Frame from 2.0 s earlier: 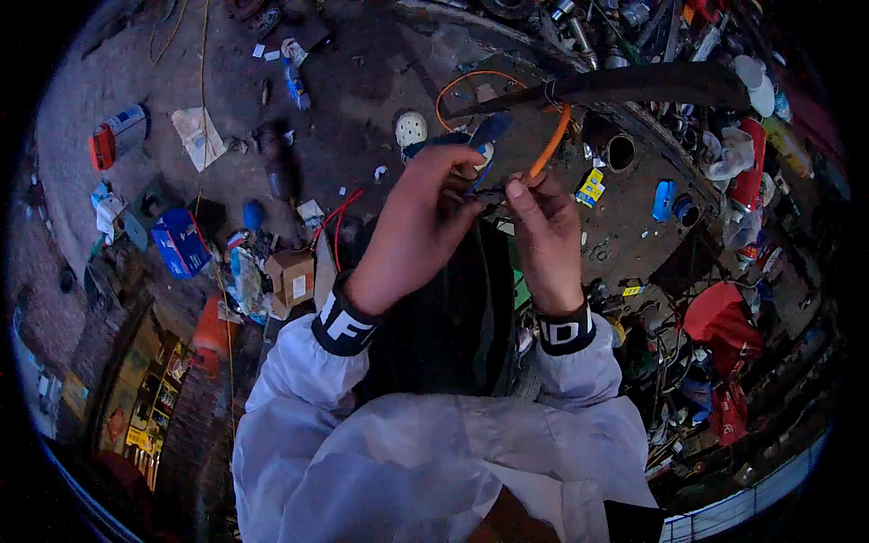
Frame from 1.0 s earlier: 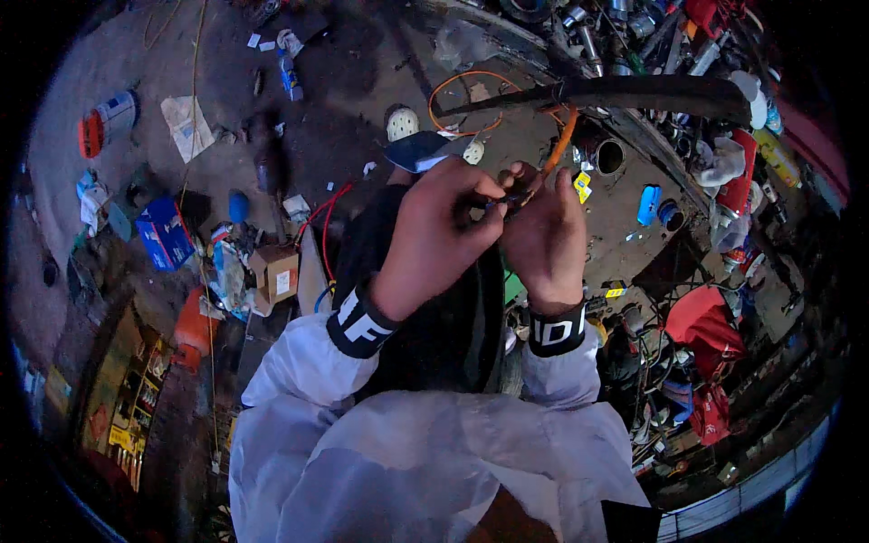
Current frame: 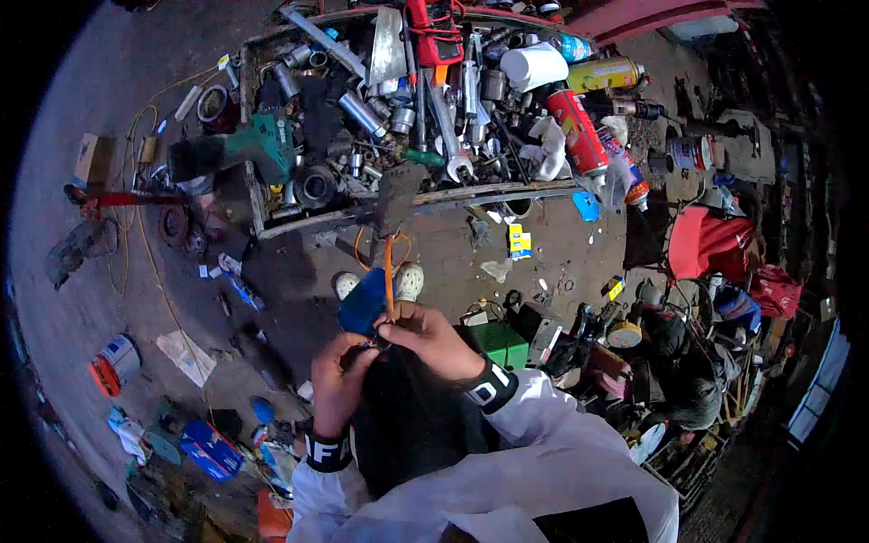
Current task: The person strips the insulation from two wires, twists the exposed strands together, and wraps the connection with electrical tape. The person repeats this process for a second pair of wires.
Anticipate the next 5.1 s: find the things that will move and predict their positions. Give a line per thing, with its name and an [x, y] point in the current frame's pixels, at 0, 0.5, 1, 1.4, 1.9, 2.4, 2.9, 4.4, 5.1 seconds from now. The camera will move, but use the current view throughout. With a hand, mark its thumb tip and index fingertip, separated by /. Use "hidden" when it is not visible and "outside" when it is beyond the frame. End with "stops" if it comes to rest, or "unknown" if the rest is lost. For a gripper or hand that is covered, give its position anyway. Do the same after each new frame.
orange electrical cable: [390, 282] [381, 278] [384, 275] [379, 277] [384, 274] [375, 269] [391, 267] [376, 271] [396, 274]
black electrical tape roll: [315, 186] [315, 186] [315, 186] [315, 186] [311, 188] [455, 173] [436, 330] [433, 307] [422, 344]
flat blue device with wires: [364, 301] [356, 288] [341, 323] [341, 314] [335, 314] [331, 307] [356, 289] [339, 291] [372, 303]
left hand: [372, 349]/[366, 344] [363, 351]/[357, 339] [363, 353]/[361, 340] [352, 351]/[348, 338] [359, 354]/[356, 339] [370, 352]/[373, 331] [430, 370]/[418, 337] [420, 365]/[398, 322] [440, 382]/[418, 352]
right hand: [384, 329]/[377, 326] [456, 175]/[458, 174] [442, 154]/[442, 151] [494, 95]/[490, 93] [357, 189]/[331, 181] [458, 187]/[462, 180] [453, 337]/[449, 329] [469, 338]/[455, 339] [452, 330]/[450, 308]

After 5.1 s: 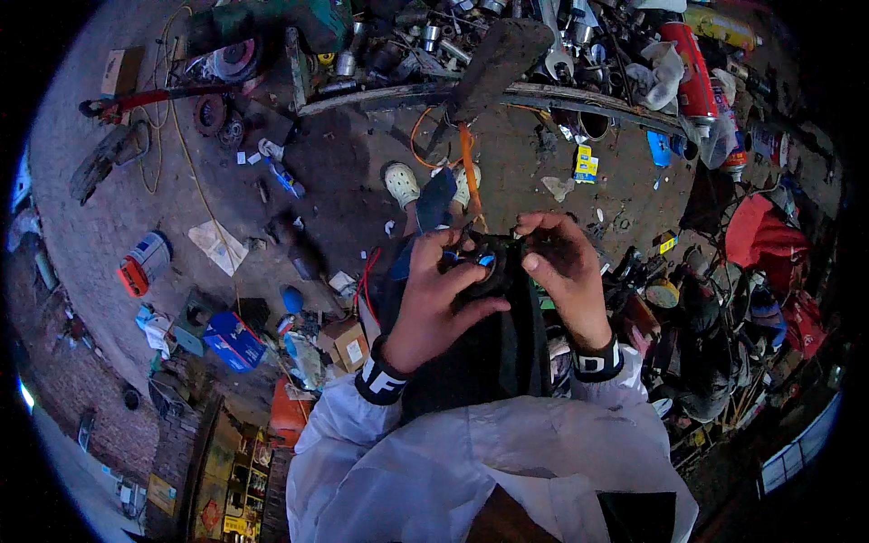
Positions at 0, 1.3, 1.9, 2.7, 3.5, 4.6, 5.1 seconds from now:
orange electrical cable: [470, 171] [458, 178] [449, 172] [444, 174] [446, 178] [467, 167] [463, 167]
black electrical tape roll: [489, 262] [441, 265] [434, 265] [473, 252] hidden [563, 193] [591, 56]
flat blue device with wires: [434, 201] [351, 231] [374, 227] [345, 229] [375, 219] [406, 201] [414, 208]
left hand: [499, 310]/[482, 270] [454, 276]/[438, 269] [444, 292]/[431, 273] [441, 268]/[422, 258] [441, 264]/[430, 257] [473, 291]/[487, 264] [437, 268]/[424, 227]
right hand: [528, 252]/[529, 224] [509, 227]/[518, 199] [474, 253]/[440, 228] [477, 271]/[505, 246] [458, 250]/[459, 234] [611, 251]/[609, 191] [435, 398]/[382, 396]

